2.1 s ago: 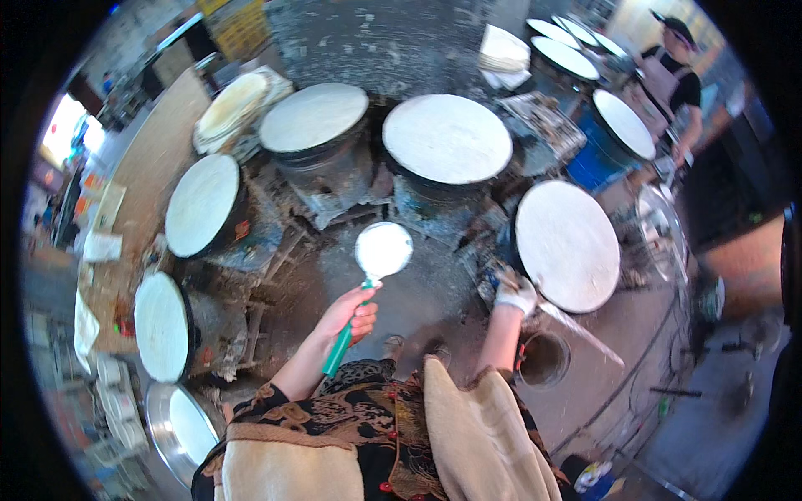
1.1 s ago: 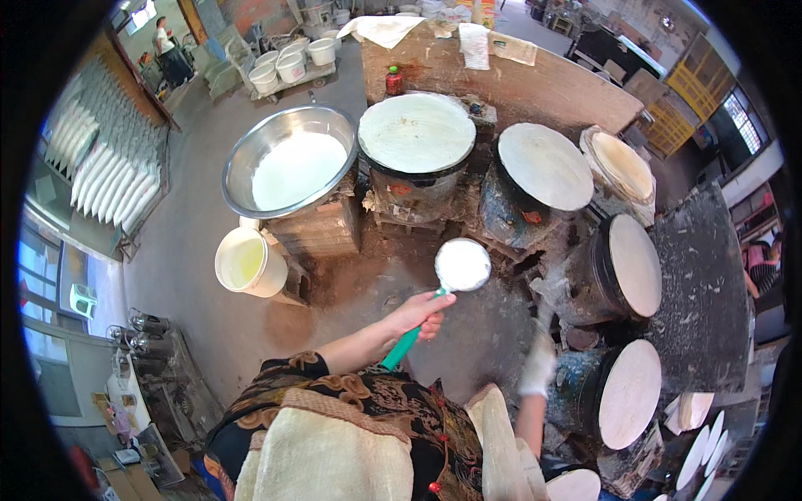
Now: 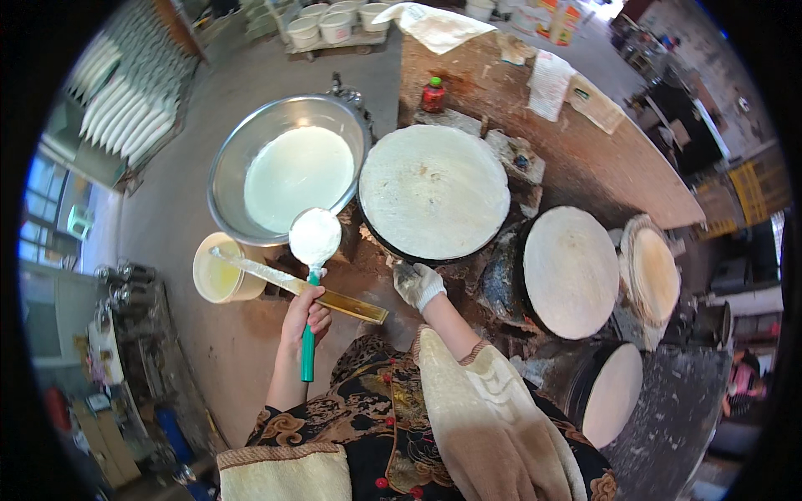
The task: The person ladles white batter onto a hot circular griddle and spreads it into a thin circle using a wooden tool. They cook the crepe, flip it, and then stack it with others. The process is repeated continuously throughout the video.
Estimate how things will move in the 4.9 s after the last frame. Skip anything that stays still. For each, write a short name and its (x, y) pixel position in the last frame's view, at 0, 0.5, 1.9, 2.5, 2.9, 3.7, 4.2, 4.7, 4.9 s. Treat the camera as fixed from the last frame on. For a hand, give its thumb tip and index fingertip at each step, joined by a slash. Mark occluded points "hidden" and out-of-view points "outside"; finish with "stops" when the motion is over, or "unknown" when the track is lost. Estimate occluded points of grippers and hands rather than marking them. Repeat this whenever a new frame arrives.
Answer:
metal ladle with green handle: (313, 263) (314, 277) (368, 226) (475, 211) (479, 211) (383, 214) (424, 241) (462, 220) (454, 208)
long flat wooden spreader: (298, 287) (299, 300) (343, 243) (459, 226) (463, 228) (363, 235) (402, 262) (495, 246) (498, 276)
large thin round crepe: (434, 192) (434, 192) (634, 165) (649, 276) stops
left hand: (318, 286)/(311, 296) (322, 298)/(316, 311) (359, 249)/(361, 249) (461, 228)/(460, 240) (473, 232)/(473, 231) (372, 229)/(380, 229) (417, 264)/(422, 256) (457, 231)/(452, 237) (451, 218)/(447, 220)
right hand: (413, 267)/(404, 264) (510, 242)/(508, 243) (683, 223)/(679, 224) (647, 312)/(641, 321) (644, 320)/(639, 324) (561, 345)/(549, 339) (630, 263)/(623, 264) (492, 268)/(503, 249) (503, 338)/(516, 318)

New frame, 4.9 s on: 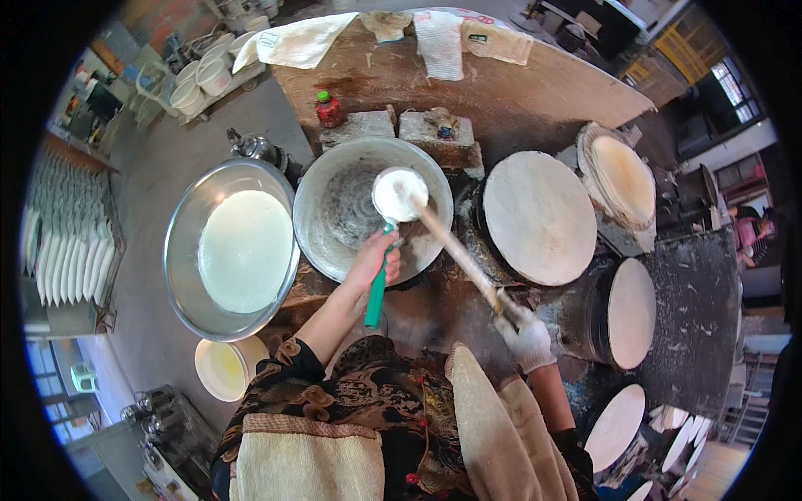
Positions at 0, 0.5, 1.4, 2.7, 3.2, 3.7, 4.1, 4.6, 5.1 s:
metal ladle with green handle: (392, 222) (378, 226) (363, 250) (417, 191) (386, 164) (348, 159) (312, 175) (301, 210) (299, 256)
long flat wooden spreader: (466, 263) (525, 224) (503, 235) (442, 262) (414, 223) (397, 225) (418, 224) (362, 204) (362, 223)
left hand: (393, 234)/(391, 236) (377, 236)/(385, 237) (360, 262)/(368, 259) (416, 203)/(417, 201) (350, 177)/(373, 161) (318, 183)/(333, 161) (288, 205)/(296, 182) (289, 246)/(287, 220) (303, 295)/(288, 273)
right hand: (497, 320)/(501, 294) (530, 278)/(533, 267) (510, 285)/(511, 277) (441, 287)/(432, 287) (402, 261)/(401, 262) (395, 259)/(399, 255) (418, 245)/(418, 253) (401, 249)/(406, 252) (415, 234)/(415, 235)

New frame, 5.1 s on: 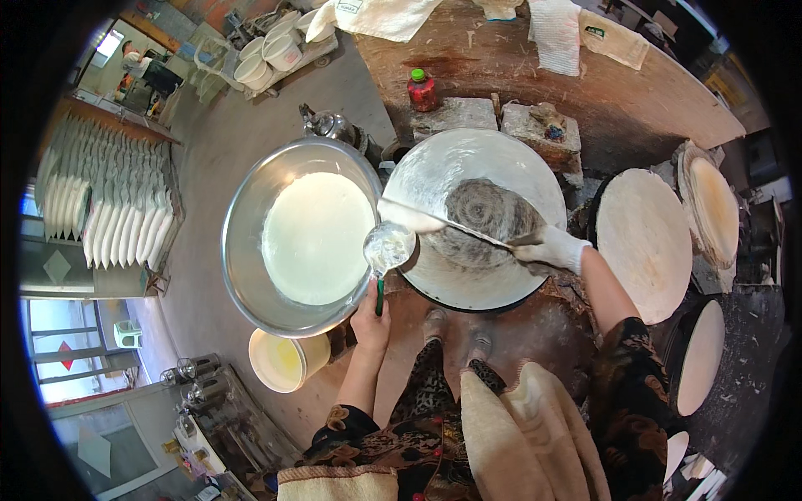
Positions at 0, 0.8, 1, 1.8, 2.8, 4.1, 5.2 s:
metal ladle with green handle: (385, 257) (428, 308) (307, 296) (316, 330) (292, 317) (331, 284) (391, 294)
long flat wooden spreader: (461, 228) (447, 228) (471, 231) (525, 259) (443, 251) (505, 240) (531, 204)
left hand: (383, 299)/(371, 275) (408, 346)/(401, 327) (342, 308)/(324, 297) (319, 332)/(324, 346) (292, 326)/(300, 325) (329, 306)/(339, 292) (384, 317)/(392, 316)
right hand: (521, 250)/(518, 248) (506, 219)/(514, 224) (535, 213)/(531, 210) (603, 256)/(598, 242) (465, 305)/(476, 295) (541, 304)/(547, 298) (531, 235)/(532, 226)

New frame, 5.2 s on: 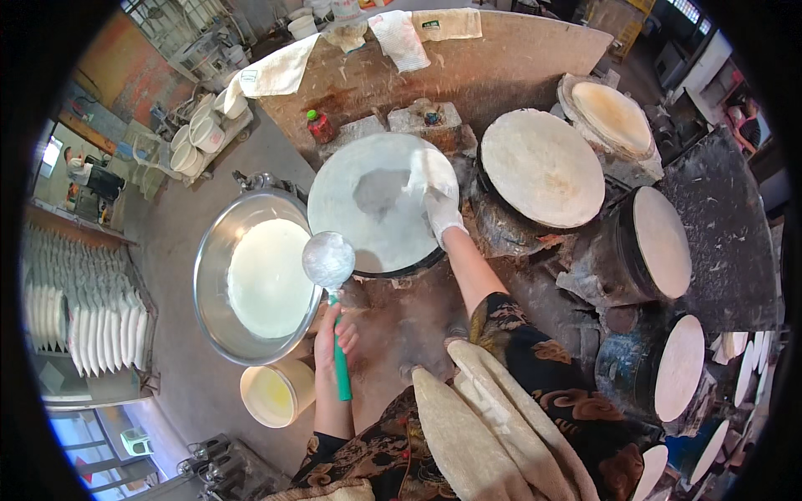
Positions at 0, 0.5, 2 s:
long flat wooden spreader: (425, 179) (446, 205) (422, 216)
left hand: (333, 307)/(339, 304) (338, 308)/(345, 310) (328, 281)/(333, 298)
right hand: (433, 201)/(435, 197) (449, 238)/(449, 227) (481, 230)/(475, 219)

